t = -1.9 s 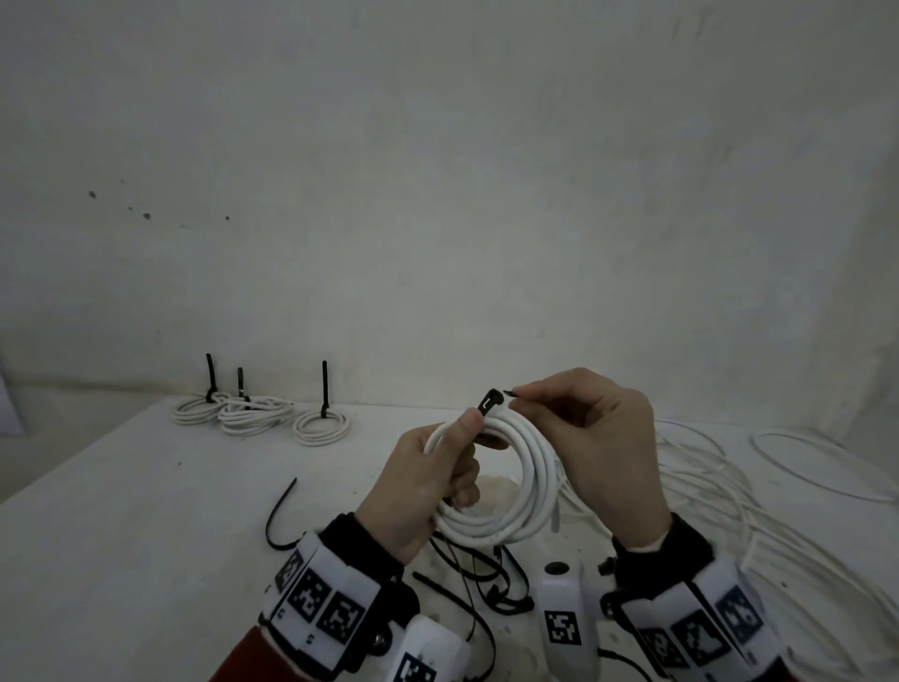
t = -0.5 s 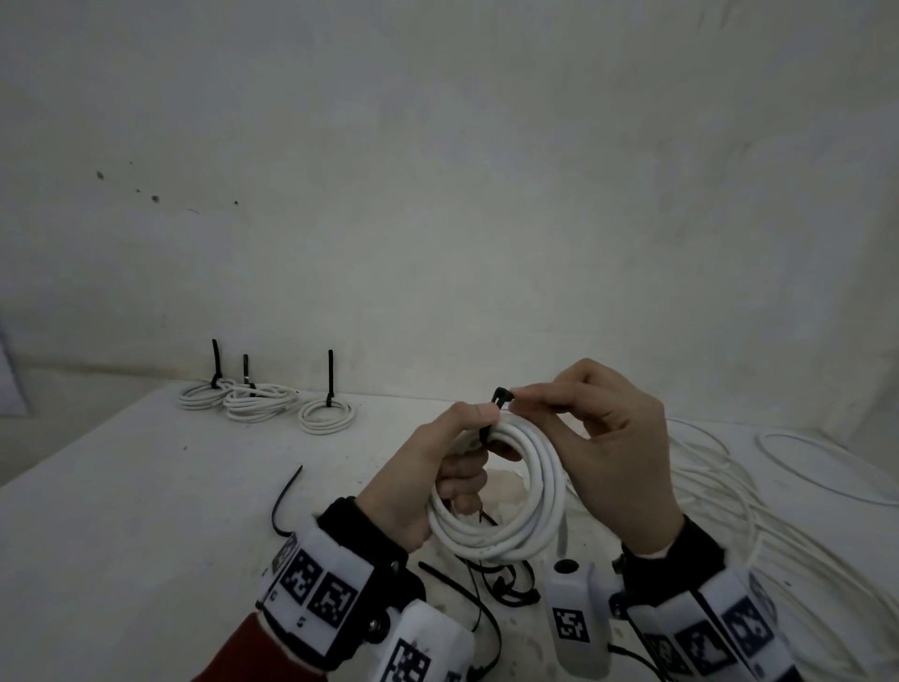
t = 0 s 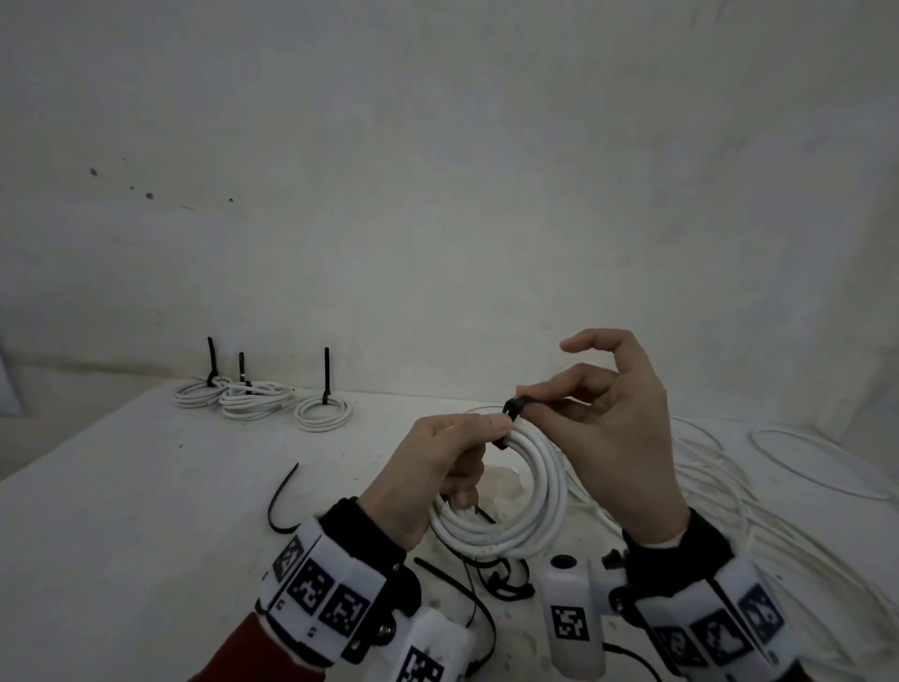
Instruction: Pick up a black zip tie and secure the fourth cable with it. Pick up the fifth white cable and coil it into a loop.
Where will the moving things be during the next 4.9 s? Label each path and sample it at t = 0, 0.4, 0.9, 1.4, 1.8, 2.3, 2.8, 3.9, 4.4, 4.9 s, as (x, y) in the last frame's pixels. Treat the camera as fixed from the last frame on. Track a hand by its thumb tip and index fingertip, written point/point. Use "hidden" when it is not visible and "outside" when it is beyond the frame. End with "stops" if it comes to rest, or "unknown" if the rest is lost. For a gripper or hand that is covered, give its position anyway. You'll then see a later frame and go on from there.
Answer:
white cable: (506, 489) (518, 490) (446, 413) (412, 408) (405, 411) (396, 424) (390, 388) (400, 391) (375, 402) (374, 414)
black zip tie: (511, 412) (522, 420) (486, 389) (452, 398) (435, 399) (398, 355) (390, 352) (391, 361) (373, 379) (370, 385)
left hand: (506, 422)/(492, 452) (524, 432)/(499, 463) (490, 407)/(477, 384) (458, 383)/(458, 378) (440, 379)/(447, 376) (395, 354)/(391, 390) (371, 380)/(373, 389) (381, 398)/(385, 404) (358, 399)/(349, 404) (336, 391)/(336, 400)
right hand: (517, 404)/(562, 349) (521, 403)/(550, 361) (507, 404)/(491, 446) (473, 442)/(468, 470) (451, 443)/(445, 469) (425, 415)/(445, 381) (407, 405)/(414, 405) (406, 400)/(413, 399) (384, 413)/(400, 417) (411, 399)/(416, 397)

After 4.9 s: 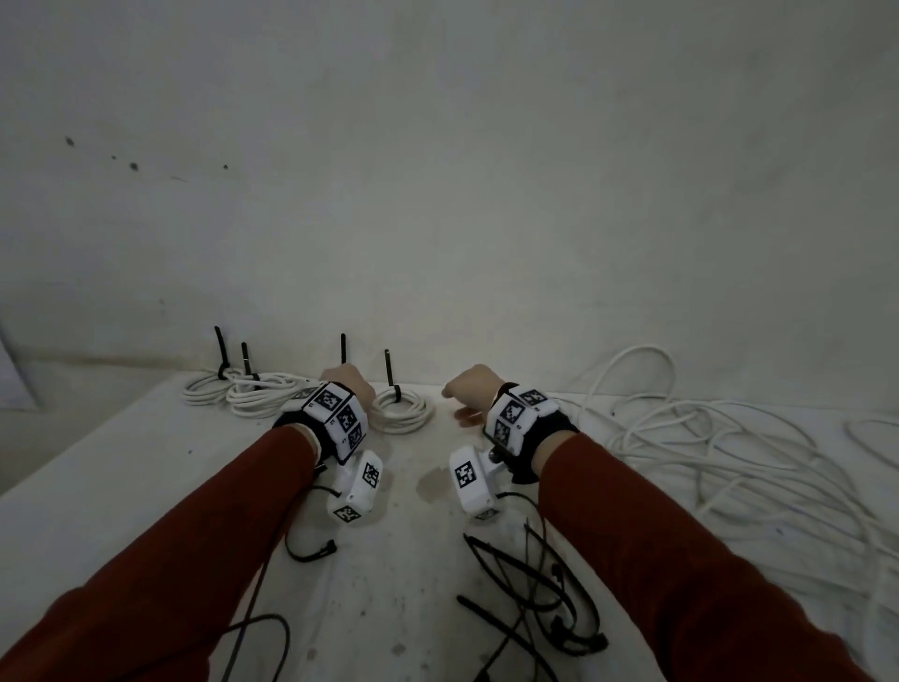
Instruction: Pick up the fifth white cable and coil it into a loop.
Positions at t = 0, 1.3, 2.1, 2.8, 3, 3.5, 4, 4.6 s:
white cable: hidden (754, 284) (620, 149) (730, 198) (755, 295) (659, 313) (798, 216) (811, 250)
left hand: (357, 386)/(358, 398) (677, 277)/(681, 308) (398, 31)/(400, 86) (483, 183)/(475, 189) (570, 256)/(546, 265) (517, 186)/(492, 206) (513, 192)/(525, 201) (480, 362)/(521, 355)
right hand: (443, 394)/(448, 392) (793, 310)/(835, 370) (849, 293)/outside outside outside (719, 295)/(685, 317) outside outside

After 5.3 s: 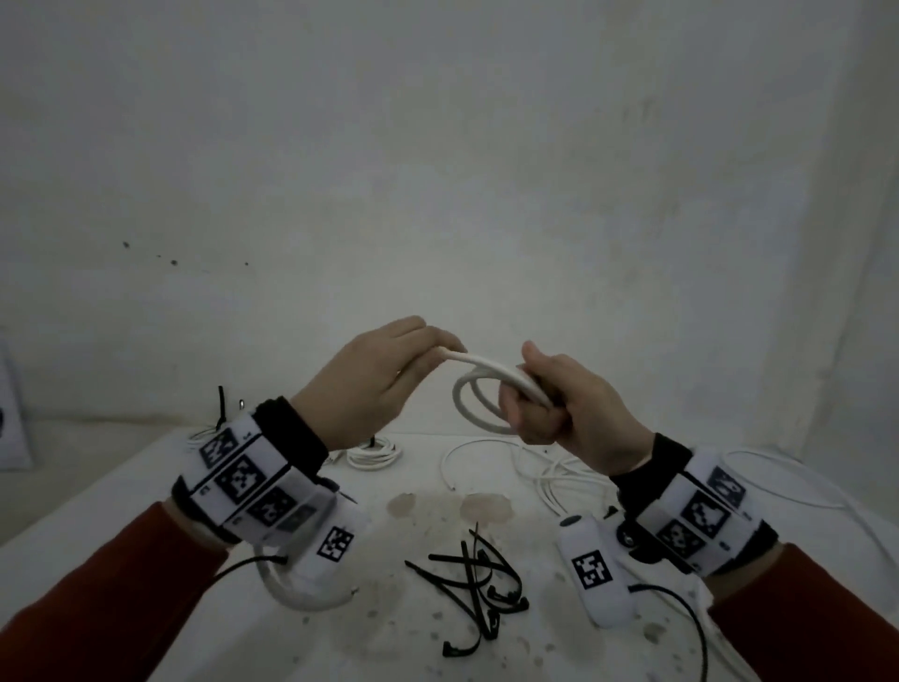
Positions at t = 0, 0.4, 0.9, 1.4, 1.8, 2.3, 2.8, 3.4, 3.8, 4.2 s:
white cable: (494, 387) (490, 371) (507, 377) (630, 318) (600, 367) (494, 430) (583, 363) (516, 380) (489, 455) (509, 478)
left hand: (449, 348)/(460, 347) (467, 336)/(464, 378) (479, 326)/(485, 366) (416, 390)/(444, 355) (455, 431)/(466, 425) (453, 372)/(452, 370) (465, 402)/(474, 382) (507, 420)/(471, 427) (515, 416)/(491, 390) (517, 449)/(499, 453)
right hand: (522, 341)/(506, 420) (528, 321)/(514, 378) (546, 324)/(560, 371) (689, 310)/(693, 330) (637, 311)/(619, 323) (513, 392)/(493, 458) (651, 340)/(608, 358) (497, 367)/(496, 379) (507, 371)/(489, 454) (535, 364)/(523, 395)

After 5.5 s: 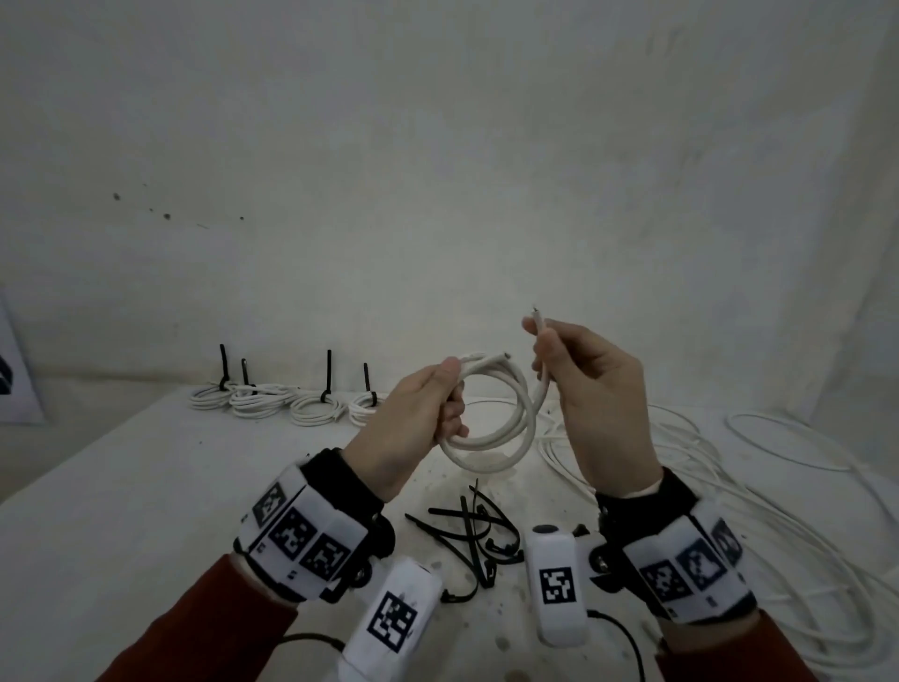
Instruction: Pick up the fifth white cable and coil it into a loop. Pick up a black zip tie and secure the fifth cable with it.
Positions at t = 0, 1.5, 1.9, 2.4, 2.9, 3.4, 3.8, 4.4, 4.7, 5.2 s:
white cable: (492, 411) (487, 432) (477, 434) (385, 457) (264, 471) (294, 449) (395, 427) (470, 462) (473, 469) (475, 467)
black zip tie: hidden hidden hidden hidden (299, 507) (338, 448) (396, 485) (454, 381) (471, 399) (484, 381)
left hand: (453, 354)/(459, 392) (466, 347)/(484, 391) (457, 353)/(479, 395) (377, 394)/(369, 415) (258, 415)/(248, 434) (286, 398)/(278, 415) (391, 370)/(383, 388) (472, 401)/(470, 417) stops
right hand: (541, 334)/(528, 326) (491, 376)/(490, 366) (498, 382)/(488, 372) (411, 404)/(398, 411) (307, 509)/(313, 495) (371, 443)/(360, 447) (439, 471)/(427, 475) (486, 418)/(478, 410) (492, 407)/(485, 395) (502, 371)/(495, 370)

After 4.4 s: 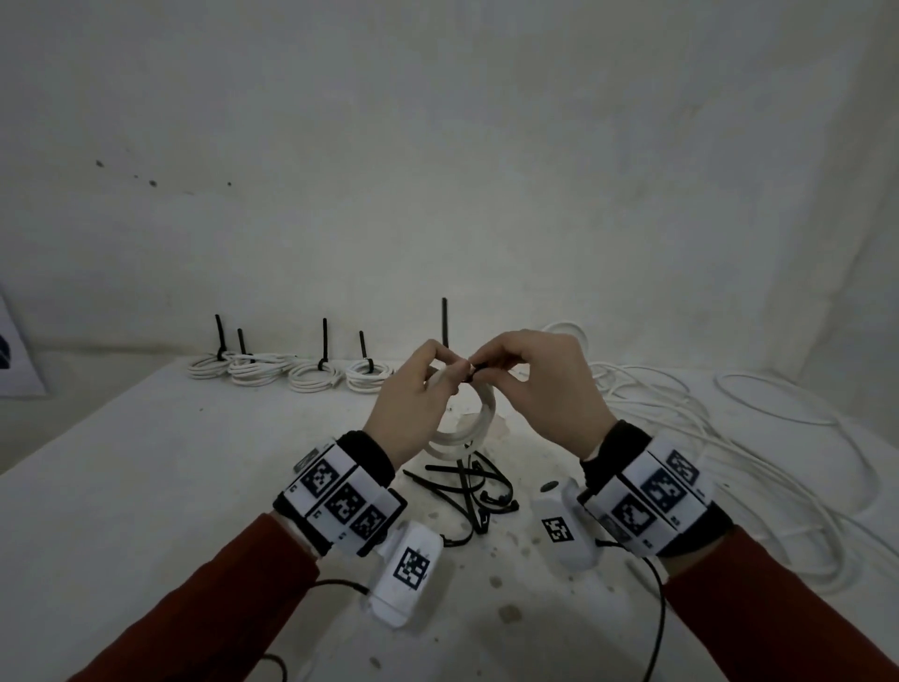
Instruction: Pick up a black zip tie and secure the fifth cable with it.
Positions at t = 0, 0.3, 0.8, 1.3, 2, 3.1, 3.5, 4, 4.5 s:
white cable: (464, 415) (466, 421) (468, 418) (470, 388) (464, 397) (454, 374) (436, 369) (427, 351) (433, 344)
black zip tie: (447, 337) (464, 355) (476, 337) (469, 328) (471, 342) (487, 351) (455, 339) (440, 332) (448, 331)
left hand: (465, 357)/(463, 372) (468, 366)/(460, 383) (466, 359)/(460, 377) (455, 330)/(456, 348) (460, 344)/(453, 361) (472, 358)/(462, 359) (445, 334)/(439, 341) (425, 318)/(425, 322) (439, 331)/(444, 317)
right hand: (478, 372)/(470, 365) (484, 362)/(477, 349) (494, 328)/(487, 328) (497, 326)/(490, 316) (472, 317)/(480, 325) (501, 309)/(500, 333) (463, 345)/(459, 360) (449, 352)/(428, 347) (457, 329)/(450, 347)

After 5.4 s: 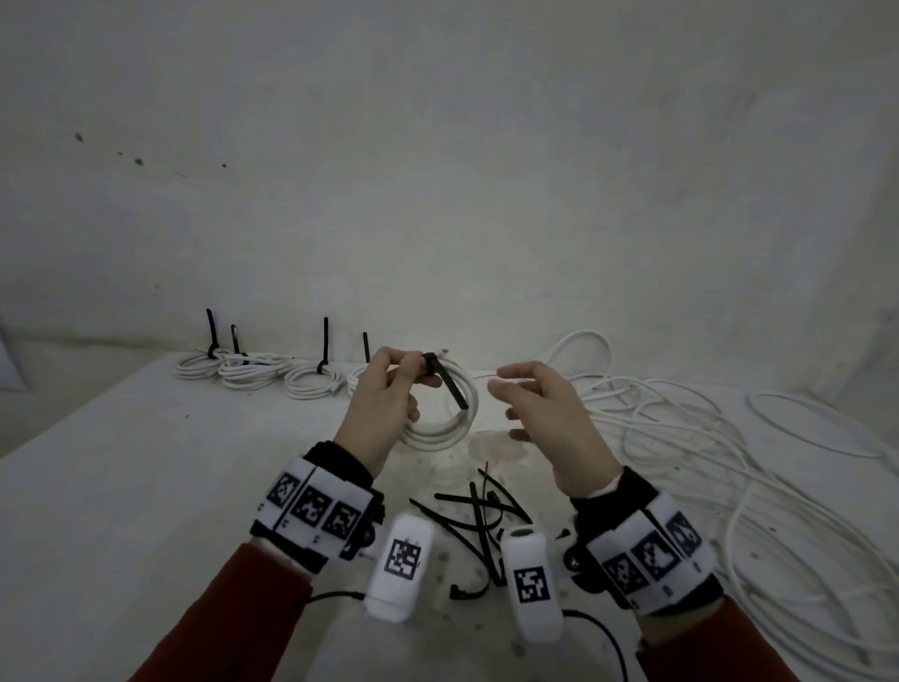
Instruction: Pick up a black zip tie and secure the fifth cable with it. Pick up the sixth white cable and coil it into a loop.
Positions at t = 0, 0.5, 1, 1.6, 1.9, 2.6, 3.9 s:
white cable: (440, 405) (440, 392) (429, 377) (431, 383) (433, 383) hidden hidden
black zip tie: (444, 378) (443, 368) (431, 361) (435, 369) (435, 368) hidden hidden
long white cable: hidden hidden hidden hidden (536, 365) (505, 265) (530, 350)
left hand: (413, 351)/(422, 367) (420, 401)/(422, 397) (439, 387)/(405, 383) (422, 390)/(416, 379) (417, 378)/(413, 366) (505, 344)/(512, 342) (505, 172)/(532, 177)
right hand: (490, 378)/(492, 378) (445, 394)/(453, 394) (437, 380)/(443, 388) (449, 412)/(459, 404) (477, 393)/(486, 388) (594, 260)/(580, 227) (541, 523)/(548, 522)

